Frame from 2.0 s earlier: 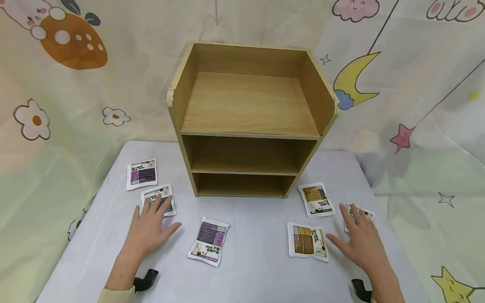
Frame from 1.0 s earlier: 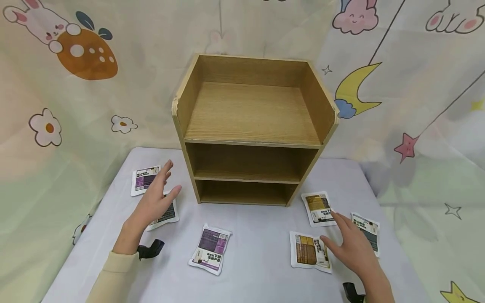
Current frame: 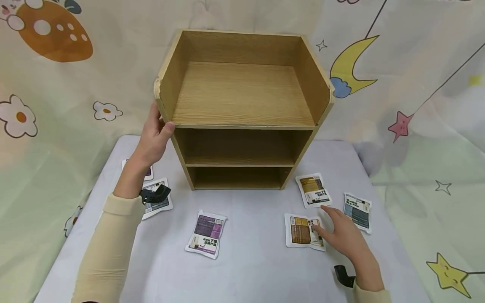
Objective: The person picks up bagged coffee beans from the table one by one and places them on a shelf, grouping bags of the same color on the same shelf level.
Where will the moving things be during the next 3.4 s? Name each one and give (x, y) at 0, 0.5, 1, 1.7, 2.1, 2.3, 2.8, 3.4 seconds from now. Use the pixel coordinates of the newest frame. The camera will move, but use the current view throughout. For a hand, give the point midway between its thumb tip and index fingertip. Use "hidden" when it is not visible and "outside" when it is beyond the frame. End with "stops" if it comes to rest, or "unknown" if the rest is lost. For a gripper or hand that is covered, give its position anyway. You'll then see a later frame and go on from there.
brown and yellow coffee bag: (305, 231) (305, 231) (299, 222) (291, 215) (292, 210) (293, 203) (291, 199) (286, 183)
left hand: (172, 104) (170, 93) (169, 92) (171, 96) (171, 96) (171, 97) stops
right hand: (320, 218) (314, 229) (307, 226) (295, 219) (296, 212) (296, 207) (295, 204) (290, 193)

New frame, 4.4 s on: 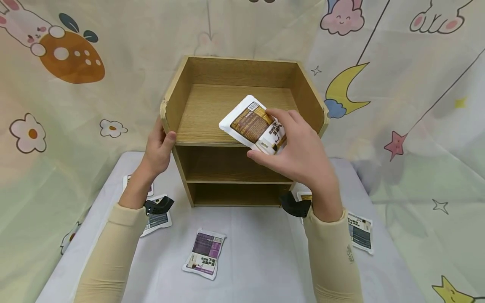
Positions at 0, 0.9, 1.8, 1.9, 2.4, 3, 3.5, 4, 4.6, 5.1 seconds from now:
brown and yellow coffee bag: (255, 128) (222, 103) (214, 99) (213, 99) (211, 116) stops
right hand: (258, 132) (220, 102) (213, 103) (212, 103) (212, 112) (208, 119) (207, 118) (209, 115) (214, 111) (271, 161)

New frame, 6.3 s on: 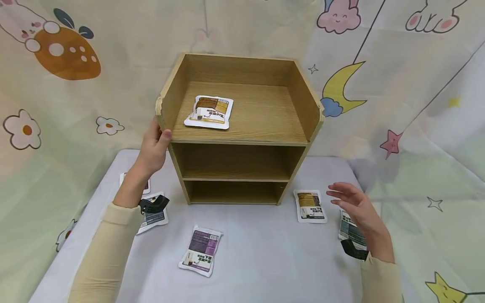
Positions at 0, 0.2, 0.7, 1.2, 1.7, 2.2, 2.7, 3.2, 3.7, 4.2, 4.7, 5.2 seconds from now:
yellow and gray coffee bag: (310, 205) (310, 205) (310, 205) (310, 207) (311, 205) (316, 203) (328, 202) (326, 192) (302, 160) (273, 128) (267, 111) (261, 108)
right hand: (338, 194) (331, 192) (313, 203) (308, 209) (304, 206) (307, 205) (317, 204) (311, 189) (287, 160) (263, 128) (256, 109) (252, 105)

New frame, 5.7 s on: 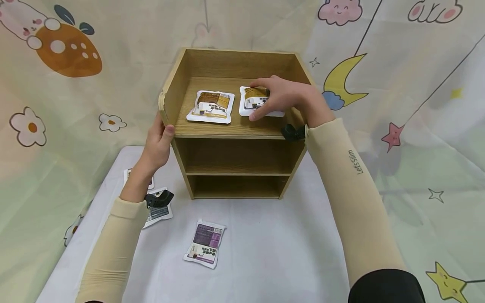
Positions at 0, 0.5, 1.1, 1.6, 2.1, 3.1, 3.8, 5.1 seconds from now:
purple coffee bag: (205, 243) (205, 243) (205, 243) (205, 243) (205, 243) (205, 243) (202, 243) (210, 231)
right hand: (250, 100) (253, 104) (252, 106) (250, 99) (243, 100) (212, 210) (201, 244) (205, 234)

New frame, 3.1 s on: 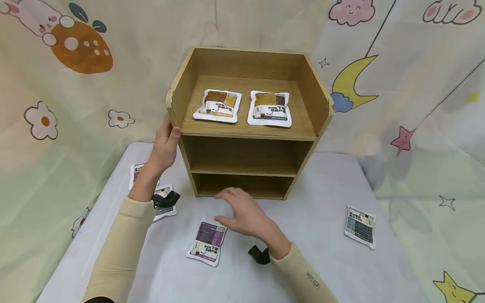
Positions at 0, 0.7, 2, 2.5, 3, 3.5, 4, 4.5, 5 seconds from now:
purple coffee bag: (208, 242) (205, 242) (213, 230) (212, 227) (215, 219) (221, 203) (219, 180) (218, 165) (213, 153)
right hand: (216, 209) (204, 242) (209, 232) (207, 229) (210, 219) (216, 205) (215, 182) (213, 167) (209, 150)

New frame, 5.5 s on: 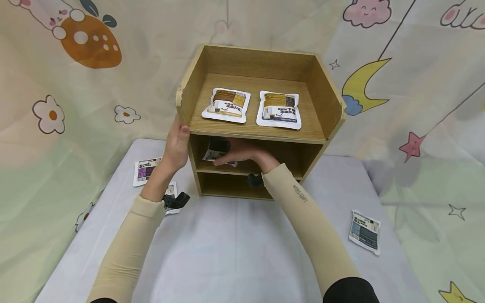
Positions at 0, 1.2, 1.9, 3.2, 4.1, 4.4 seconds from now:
right hand: (216, 145) (212, 154) (234, 171) (350, 129) (329, 121) (327, 122)

